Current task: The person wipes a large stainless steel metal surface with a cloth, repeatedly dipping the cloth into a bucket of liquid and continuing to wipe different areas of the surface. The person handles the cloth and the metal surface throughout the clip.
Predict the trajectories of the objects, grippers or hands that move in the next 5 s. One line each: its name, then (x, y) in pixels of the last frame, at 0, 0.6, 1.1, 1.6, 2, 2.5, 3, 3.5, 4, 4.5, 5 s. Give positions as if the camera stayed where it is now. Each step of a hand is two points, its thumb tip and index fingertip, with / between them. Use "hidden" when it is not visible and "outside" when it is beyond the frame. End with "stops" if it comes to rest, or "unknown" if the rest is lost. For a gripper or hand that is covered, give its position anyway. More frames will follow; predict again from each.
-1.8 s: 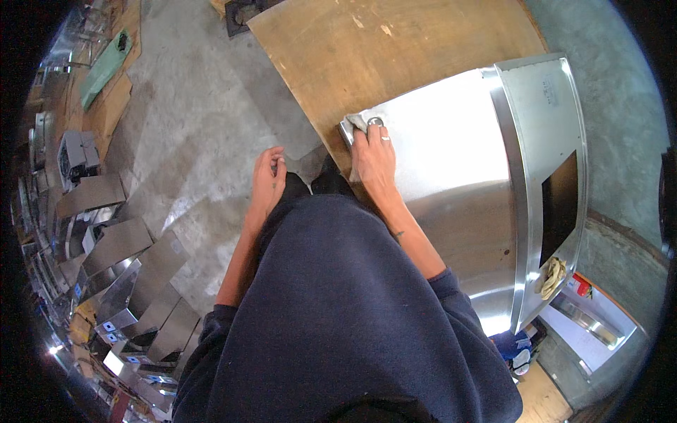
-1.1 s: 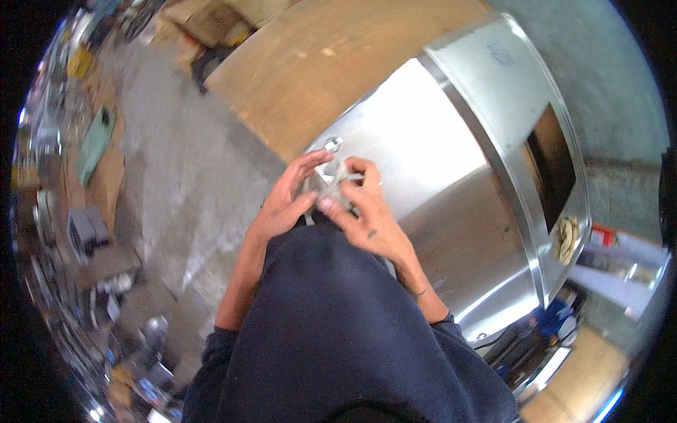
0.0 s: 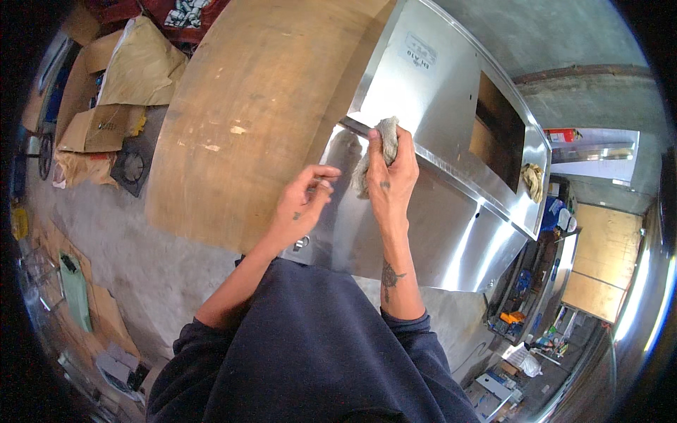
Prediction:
grey-white wiping cloth: (381, 148) (359, 129) (418, 142) (385, 115) (381, 160) (404, 129) (373, 131) (354, 126) (362, 139) (400, 123) (368, 127)
left hand: (329, 184)/(334, 174) (289, 174)/(294, 164) (280, 143)/(283, 130) (284, 167)/(287, 155) (287, 183)/(285, 172) (286, 165)/(282, 162) (281, 175)/(278, 170) stops
right hand: (375, 134)/(385, 129) (358, 139)/(365, 121) (434, 123)/(429, 122) (381, 115)/(395, 110) (396, 146)/(401, 143) (399, 130)/(399, 107) (381, 136)/(373, 117) (359, 148)/(353, 135) (360, 146)/(358, 134) (355, 138)/(355, 129) (375, 135)/(368, 120)

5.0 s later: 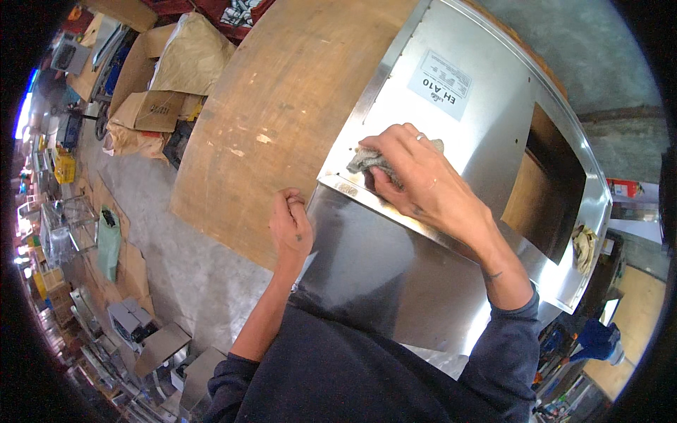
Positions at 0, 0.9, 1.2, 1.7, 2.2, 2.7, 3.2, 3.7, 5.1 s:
grey-white wiping cloth: (370, 162) (424, 165) (426, 151) (425, 159) (424, 161) (437, 143) (421, 160) (406, 101) (445, 18)
right hand: (379, 173)/(372, 153) (366, 185)/(348, 172) (368, 180)/(354, 167) (364, 189)/(348, 169) (360, 176)/(356, 164) (379, 129)/(373, 118) (358, 160)/(361, 148) (384, 105)/(392, 88) outside

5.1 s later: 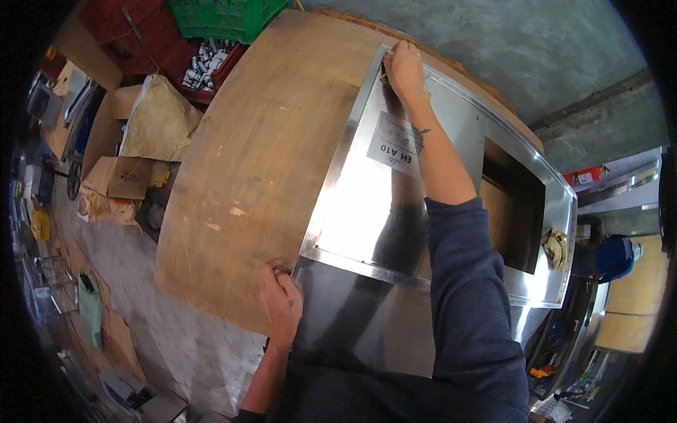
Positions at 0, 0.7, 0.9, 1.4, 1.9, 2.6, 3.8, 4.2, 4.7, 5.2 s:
grey-white wiping cloth: (391, 72) (393, 80) (386, 90) (359, 197) (389, 54) (370, 51) (360, 45) (479, 63) (450, 375) (488, 399)
left hand: (278, 274)/(279, 266) (281, 278)/(281, 270) (281, 275)/(280, 267) (277, 268)/(280, 261) (277, 272)/(279, 265) (277, 274)/(278, 266) (277, 274)/(277, 265) (272, 264)/(272, 256) (285, 247)/(277, 238) (247, 221)/(237, 212)
right hand: (385, 54)/(393, 49) (385, 63)/(393, 56) (377, 79)/(383, 73) (352, 184)/(349, 166) (381, 43)/(388, 34) (375, 53)/(372, 50) (364, 19)/(371, 18) (503, 49)/(490, 42) (484, 372)/(475, 357) (496, 407)/(497, 396)

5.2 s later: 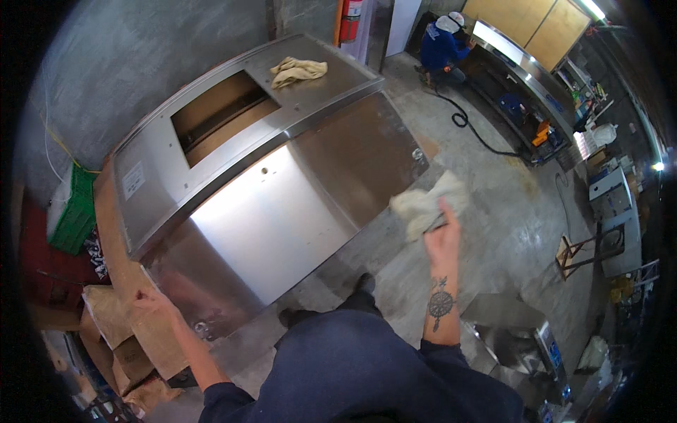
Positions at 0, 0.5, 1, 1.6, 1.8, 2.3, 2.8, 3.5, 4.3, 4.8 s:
grey-white wiping cloth: (428, 205) (434, 132) (400, 76) (386, 82) (399, 79) (394, 90) (383, 69) (356, 72) (359, 78) (357, 71)
left hand: (139, 286)/(136, 288) (222, 156)/(219, 150) (227, 129)/(219, 124) (228, 134)/(218, 131) (231, 133)/(220, 129) (231, 133)/(220, 129) (231, 131)/(221, 128) (232, 134)/(221, 130) (235, 133)/(224, 130) (231, 138)/(219, 135)
right hand: (447, 200)/(438, 192) (441, 122)/(431, 129) (395, 86)/(397, 84) (386, 90)/(388, 90) (397, 85)/(399, 92) (396, 91)/(396, 101) (384, 74)/(383, 76) (364, 79)/(362, 72) (379, 92)/(374, 82) (366, 82)/(368, 78)

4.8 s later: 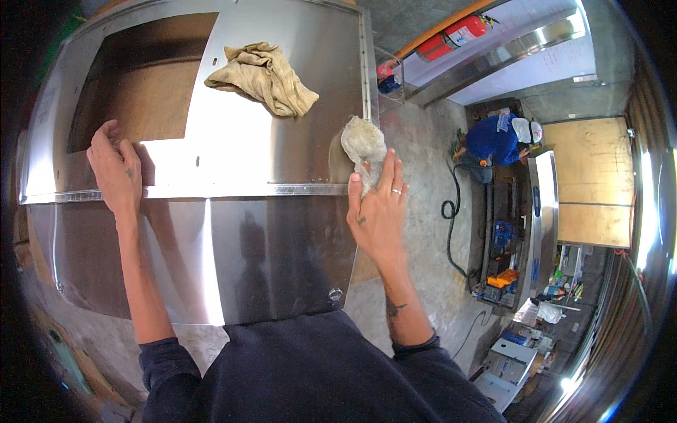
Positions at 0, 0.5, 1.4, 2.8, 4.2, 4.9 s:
grey-white wiping cloth: (363, 146) (366, 48) (369, 115) (359, 15) (358, 36) (355, 16)
left hand: (119, 140)/(111, 123) (123, 140)/(117, 120) (299, 102)/(300, 74) (130, 133)/(130, 106) (103, 166)/(96, 135) (102, 164)/(96, 131)
right hand: (354, 179)/(369, 166) (363, 59)/(376, 66) (363, 135)/(373, 139) (348, 28)/(363, 33) (349, 54)/(361, 57) (351, 31)/(363, 34)

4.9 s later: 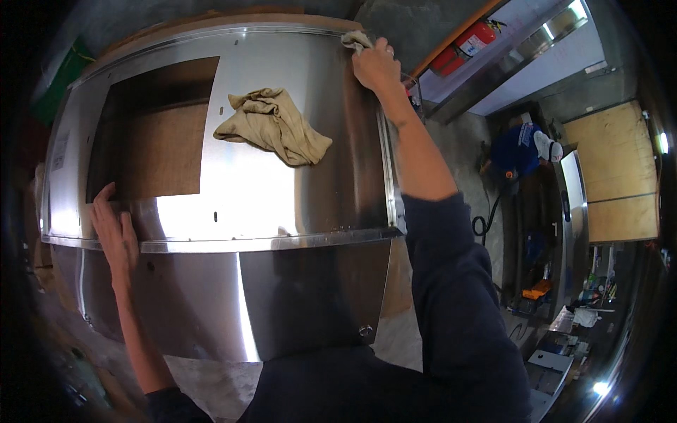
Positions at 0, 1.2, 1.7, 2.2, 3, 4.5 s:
grey-white wiping cloth: (357, 42) (350, 57) (360, 132) (401, 17) (357, 25) (424, 257)
left hand: (120, 217)/(110, 186) (117, 221)/(106, 193) (115, 218)/(104, 191) (116, 198)/(106, 192) (107, 211)/(99, 203) (208, 203)/(189, 177)
right hand: (355, 59)/(368, 60) (347, 76)/(356, 77) (359, 152)/(371, 151) (394, 7)/(383, 28) (346, 24)/(345, 39) (445, 246)/(439, 238)

